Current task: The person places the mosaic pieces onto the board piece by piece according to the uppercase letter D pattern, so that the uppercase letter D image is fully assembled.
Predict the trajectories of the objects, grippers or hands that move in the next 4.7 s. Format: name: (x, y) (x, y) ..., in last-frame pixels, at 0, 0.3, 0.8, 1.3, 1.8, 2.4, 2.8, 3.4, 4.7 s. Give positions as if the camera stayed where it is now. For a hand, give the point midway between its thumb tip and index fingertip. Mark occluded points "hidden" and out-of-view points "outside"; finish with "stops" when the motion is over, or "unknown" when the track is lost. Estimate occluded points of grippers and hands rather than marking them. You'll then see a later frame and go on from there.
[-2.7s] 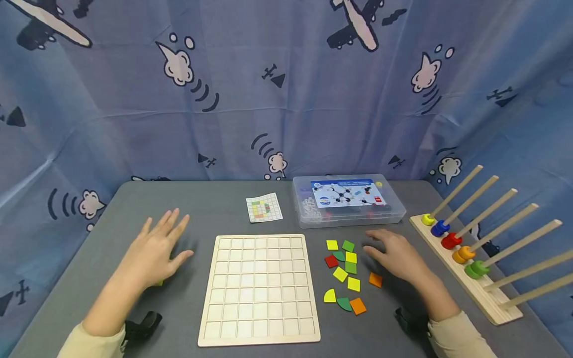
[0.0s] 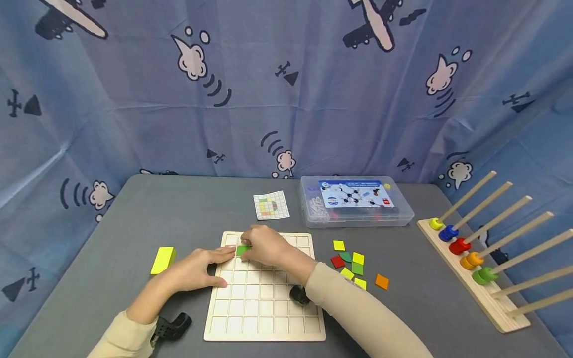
light green square tile: (357, 268) (357, 268) (357, 268) (357, 269) (358, 267) (313, 261) (271, 255) (254, 250) (255, 250)
right hand: (251, 250) (282, 243) (359, 262) (368, 271) (367, 269) (324, 261) (283, 254) (266, 251) (360, 248)

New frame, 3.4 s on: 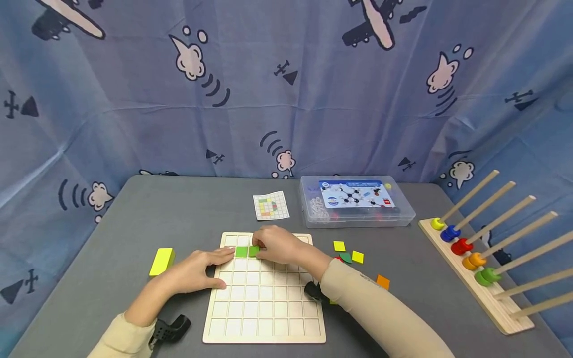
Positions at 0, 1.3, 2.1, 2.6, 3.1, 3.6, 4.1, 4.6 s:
yellow square tile: (357, 257) (357, 257) (357, 252) (340, 250) (292, 251) (270, 251) stops
right hand: (266, 252) (361, 249) (367, 253) (350, 252) (303, 251) (280, 251) (277, 252) (289, 245)

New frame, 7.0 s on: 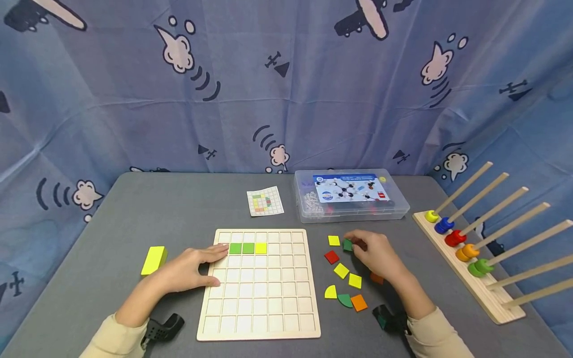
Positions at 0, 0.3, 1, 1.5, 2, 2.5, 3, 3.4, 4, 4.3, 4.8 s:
dark green quarter-circle tile: (347, 246) (339, 247) (302, 247) (278, 257) (273, 260) stops
right hand: (358, 242) (349, 244) (309, 243) (287, 253) (280, 257) (279, 258) (282, 255) (302, 247) (343, 253) stops

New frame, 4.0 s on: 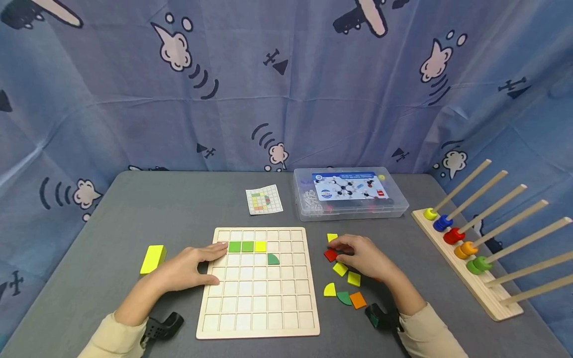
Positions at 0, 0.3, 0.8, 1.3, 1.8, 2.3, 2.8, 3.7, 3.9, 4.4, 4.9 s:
red square tile: (330, 256) (330, 255) (327, 252) (305, 261) (278, 270) stops
dark green quarter-circle tile: (344, 297) (344, 297) (344, 297) (344, 297) (344, 297) (344, 297) (344, 297) (342, 294) (342, 295) (341, 288) (314, 282)
right hand: (342, 251) (341, 251) (338, 252) (317, 261) (288, 270) (286, 272) (310, 272) (347, 298) (347, 297) (350, 284) (322, 281)

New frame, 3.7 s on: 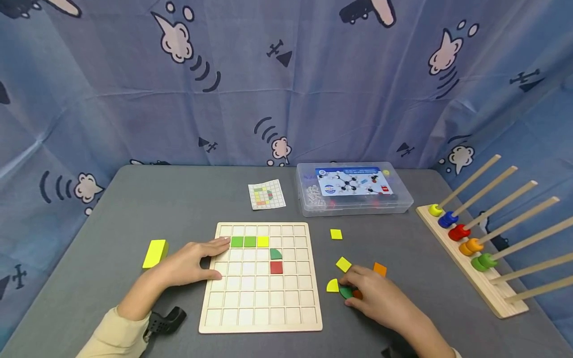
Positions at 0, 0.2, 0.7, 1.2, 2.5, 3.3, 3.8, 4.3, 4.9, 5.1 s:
dark green quarter-circle tile: (346, 291) (346, 292) (345, 285) (317, 279) (276, 282) stops
yellow quarter-circle tile: (332, 286) (332, 286) (332, 286) (332, 286) (332, 286) (332, 286) (336, 286) (331, 283) (297, 290) (281, 293)
right hand: (350, 295) (351, 294) (354, 281) (325, 278) (289, 281) (338, 285) (338, 289) (334, 284) (305, 292) (290, 295)

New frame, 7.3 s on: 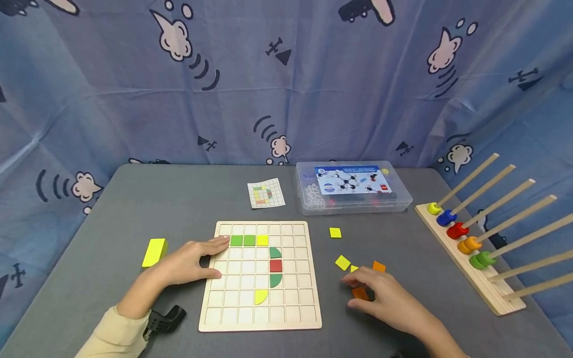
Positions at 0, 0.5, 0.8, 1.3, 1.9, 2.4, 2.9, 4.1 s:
orange square tile: (360, 293) (360, 294) (360, 294) (332, 297) (271, 301) (249, 295) stops
right hand: (351, 292) (367, 296) (367, 294) (342, 297) (282, 302) (259, 296) (258, 298) (378, 261)

